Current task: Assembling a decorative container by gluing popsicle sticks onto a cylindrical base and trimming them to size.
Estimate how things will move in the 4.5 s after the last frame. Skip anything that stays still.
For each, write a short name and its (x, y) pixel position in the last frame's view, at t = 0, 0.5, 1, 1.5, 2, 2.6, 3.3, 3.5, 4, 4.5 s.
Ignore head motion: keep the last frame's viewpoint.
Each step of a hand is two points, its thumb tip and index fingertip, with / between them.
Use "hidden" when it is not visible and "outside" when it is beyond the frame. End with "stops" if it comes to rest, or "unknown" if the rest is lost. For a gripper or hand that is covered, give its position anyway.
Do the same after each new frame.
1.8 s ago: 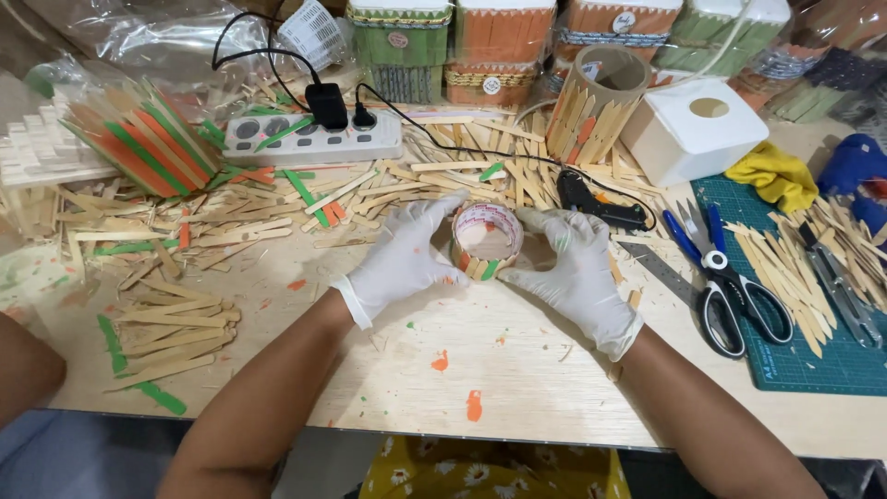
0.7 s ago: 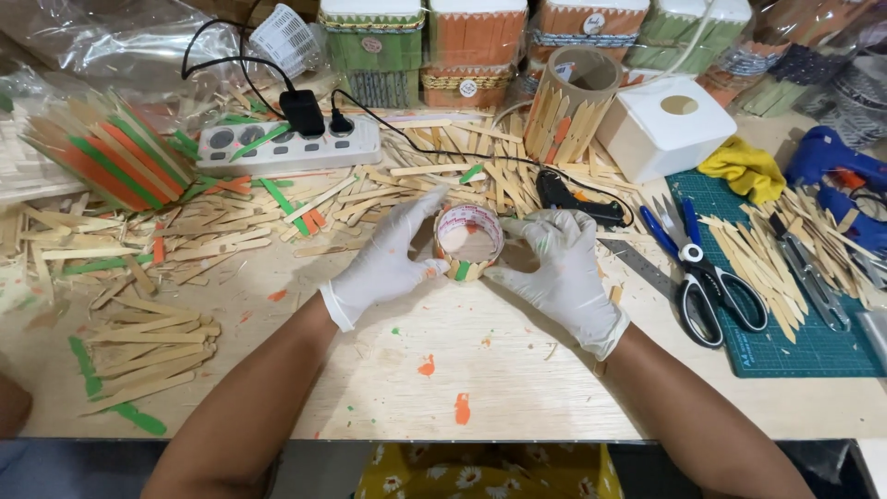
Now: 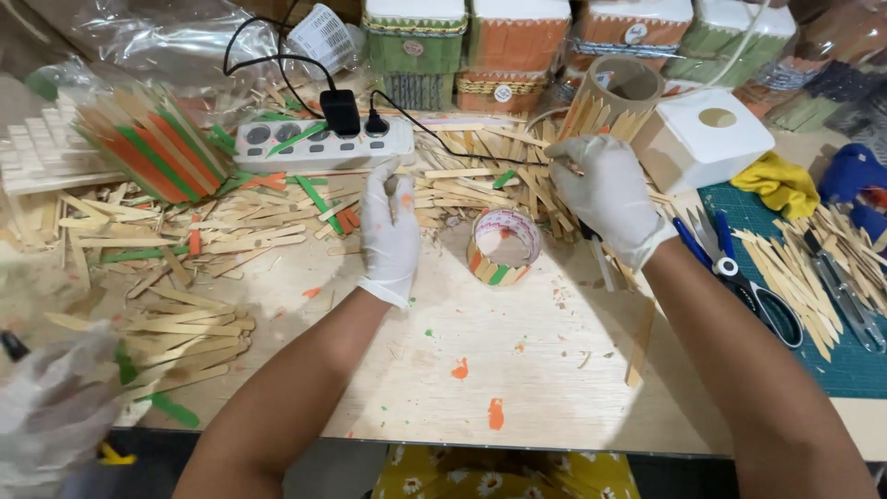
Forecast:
black-and-white handled scissors: (735, 280) (735, 280) (735, 280) (735, 280) (735, 280) (735, 280) (727, 282) (747, 276) (653, 234) (667, 212)
plain wooden popsicle stick: hidden hidden (531, 172) (595, 322) (584, 339) (541, 290) (563, 309) (577, 321) (511, 213) (504, 225)
left hand: (411, 179)/(399, 159) (408, 179)/(399, 159) (421, 182)/(414, 160) (565, 337)/(562, 324) (598, 326)/(597, 338) (546, 274)/(557, 278) (568, 294)/(570, 313) (582, 312)/(586, 328) (517, 201)/(521, 210) (501, 227)/(496, 226)
right hand: (554, 169)/(549, 157) (543, 135)/(541, 141) (548, 198)/(549, 189) (591, 342)/(593, 336) (633, 312)/(632, 311) (687, 228)/(694, 215) (725, 313)/(777, 330) (755, 315)/(782, 323) (631, 276)/(648, 261) (633, 222)/(656, 221)

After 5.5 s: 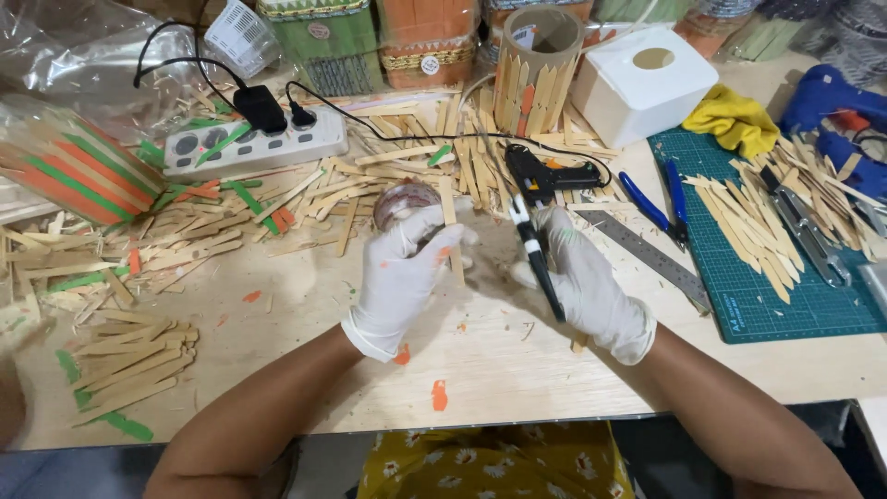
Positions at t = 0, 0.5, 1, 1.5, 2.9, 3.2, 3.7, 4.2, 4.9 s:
black-and-white handled scissors: (525, 229) (455, 235) (443, 238) (444, 242) (464, 235) (465, 241) (450, 246) (455, 260) (448, 256)
plain wooden popsicle stick: (452, 233) (459, 245) (459, 247) (459, 253) (439, 218) (450, 221) (454, 269) (459, 277) (455, 263)
left hand: (475, 230)/(466, 210) (465, 240)/(462, 218) (467, 239)/(462, 216) (471, 240)/(465, 215) (432, 228)/(442, 214) (448, 228)/(454, 216) (477, 254)/(463, 232) (473, 257)/(463, 243) (465, 248)/(455, 235)
right hand: (499, 262)/(520, 244) (495, 276)/(511, 275) (499, 279)/(514, 281) (493, 288)/(515, 287) (496, 279)/(515, 269) (491, 303)/(503, 284) (466, 302)/(478, 262) (465, 309)/(477, 259) (485, 303)/(508, 293)

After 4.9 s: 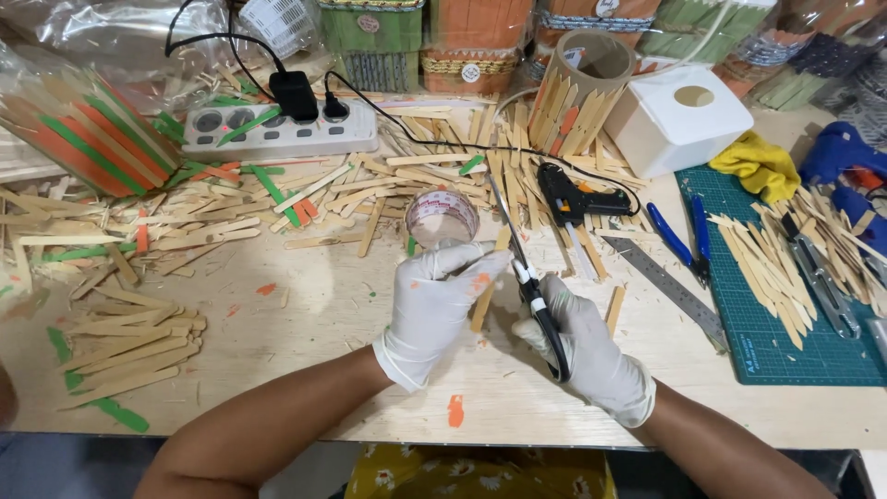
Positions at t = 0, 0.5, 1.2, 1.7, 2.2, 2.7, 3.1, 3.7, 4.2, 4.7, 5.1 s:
black-and-white handled scissors: (527, 283) (571, 251) (572, 278) (535, 280) (530, 284) (528, 284) (530, 285) (531, 289) (533, 288) (540, 281) (531, 294)
plain wooden popsicle stick: (489, 280) (536, 297) (525, 320) (495, 277) (492, 278) (492, 281) (493, 290) (495, 293) (494, 291) (480, 240) (495, 283)
left hand: (502, 266)/(493, 252) (541, 335)/(537, 344) (529, 302)/(530, 288) (502, 256)/(503, 248) (498, 254)/(495, 240) (498, 255)/(490, 236) (501, 261)/(492, 244) (516, 266)/(509, 250) (519, 263)/(518, 253) (483, 245)/(490, 243) (506, 270)/(499, 255)
right hand: (511, 323)/(530, 314) (528, 293)/(527, 283) (510, 323)/(535, 309) (520, 327)/(539, 307) (514, 332)/(535, 315) (513, 327)/(539, 313) (509, 326)/(536, 313) (516, 332)/(540, 312) (515, 327)/(541, 312) (508, 319)/(533, 303) (506, 341)/(530, 308)

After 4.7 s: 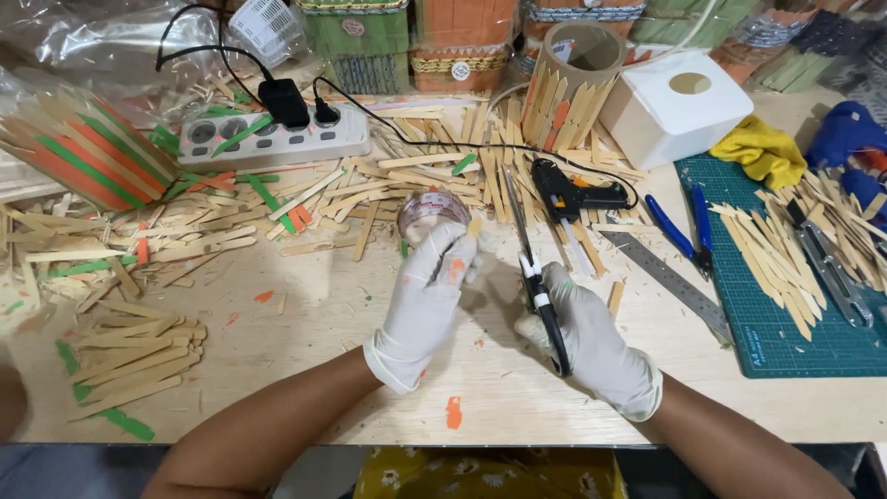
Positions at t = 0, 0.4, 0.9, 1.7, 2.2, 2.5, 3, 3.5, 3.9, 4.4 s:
black-and-white handled scissors: (534, 280) (525, 293) (523, 293) (526, 293) (526, 293) (528, 292) (523, 281) (598, 224) (630, 211) (581, 248)
plain wooden popsicle stick: (468, 241) (485, 285) (487, 293) (486, 298) (485, 306) (491, 305) (487, 300) (527, 290) (545, 281) (533, 291)
left hand: (472, 246)/(479, 244) (496, 271)/(488, 257) (502, 267)/(488, 252) (506, 269)/(493, 258) (507, 280)/(497, 265) (507, 278)/(496, 260) (502, 269)/(492, 254) (522, 307)/(525, 307) (523, 304)/(542, 298) (533, 315)/(535, 305)
right hand: (501, 320)/(529, 301) (500, 342)/(527, 307) (506, 337)/(529, 311) (506, 336)/(529, 311) (503, 343)/(527, 312) (506, 337)/(530, 309) (508, 317)/(537, 304) (541, 253)/(542, 256) (562, 256)/(583, 249) (545, 274)/(580, 258)

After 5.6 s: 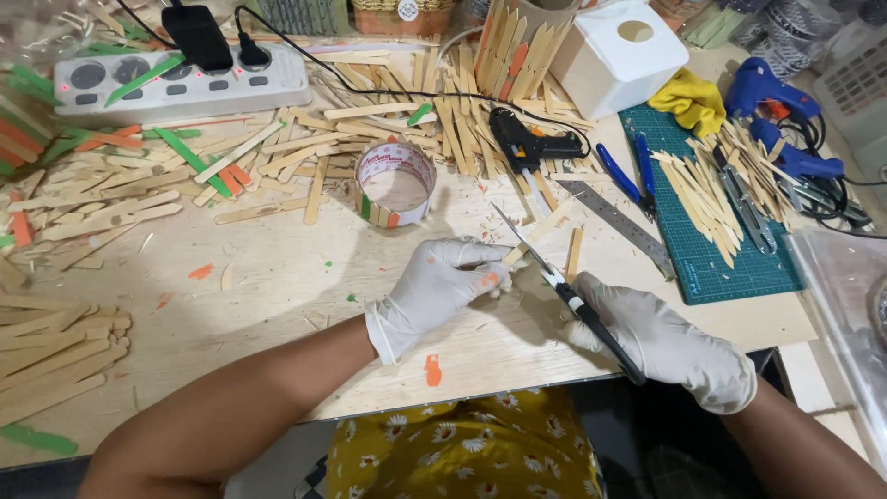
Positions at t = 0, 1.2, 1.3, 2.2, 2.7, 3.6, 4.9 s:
black-and-white handled scissors: (563, 288) (548, 291) (550, 290) (550, 294) (536, 295) (549, 308) (566, 284)
plain wooden popsicle stick: (535, 234) (528, 234) (528, 233) (527, 250) (497, 276) (512, 260) (507, 252)
left hand: (511, 281)/(512, 260) (509, 267)/(510, 251) (510, 267)/(510, 251) (514, 277)/(514, 271) (509, 270)/(510, 269) (513, 284)/(514, 260) (517, 261)/(516, 256)
right hand: (557, 331)/(580, 324) (534, 329)/(553, 315) (532, 325)/(549, 311) (561, 323)/(556, 331) (533, 318)/(559, 350) (538, 360)/(561, 327) (556, 327)/(562, 322)

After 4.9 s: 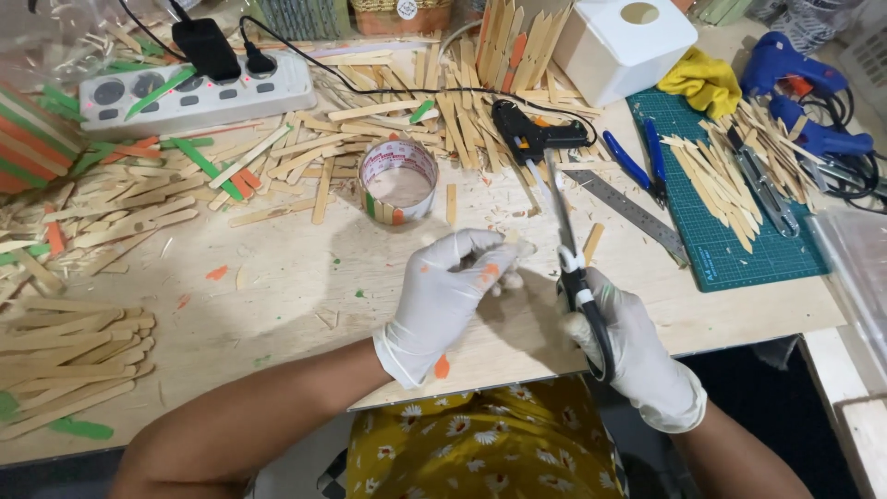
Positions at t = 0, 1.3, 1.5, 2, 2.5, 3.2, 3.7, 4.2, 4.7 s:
black-and-white handled scissors: (572, 274) (549, 311) (552, 309) (547, 306) (558, 282) (604, 146) (604, 162) (605, 163) (528, 219)
plain wooden popsicle stick: (510, 244) (523, 259) (525, 259) (522, 256) (510, 258) (489, 243) (489, 243) (489, 243) hidden
short piece of popsicle stick: (450, 204) (450, 204) (450, 204) (450, 204) (450, 204) hidden hidden hidden (486, 165)
left hand: (518, 252)/(517, 247) (523, 272)/(521, 255) (522, 274)/(519, 257) (520, 273)/(517, 260) (511, 259)/(514, 258) (465, 213)/(490, 192) (463, 215)/(459, 186) (454, 200)/(465, 172) (485, 183)/(480, 148)
right hand: (562, 318)/(570, 313) (548, 359)/(519, 322) (552, 350)/(528, 329) (546, 351)/(540, 323) (542, 322)/(562, 312) (569, 169)/(613, 163) (575, 190)/(606, 177) (576, 187)/(602, 179) (510, 268)/(538, 233)

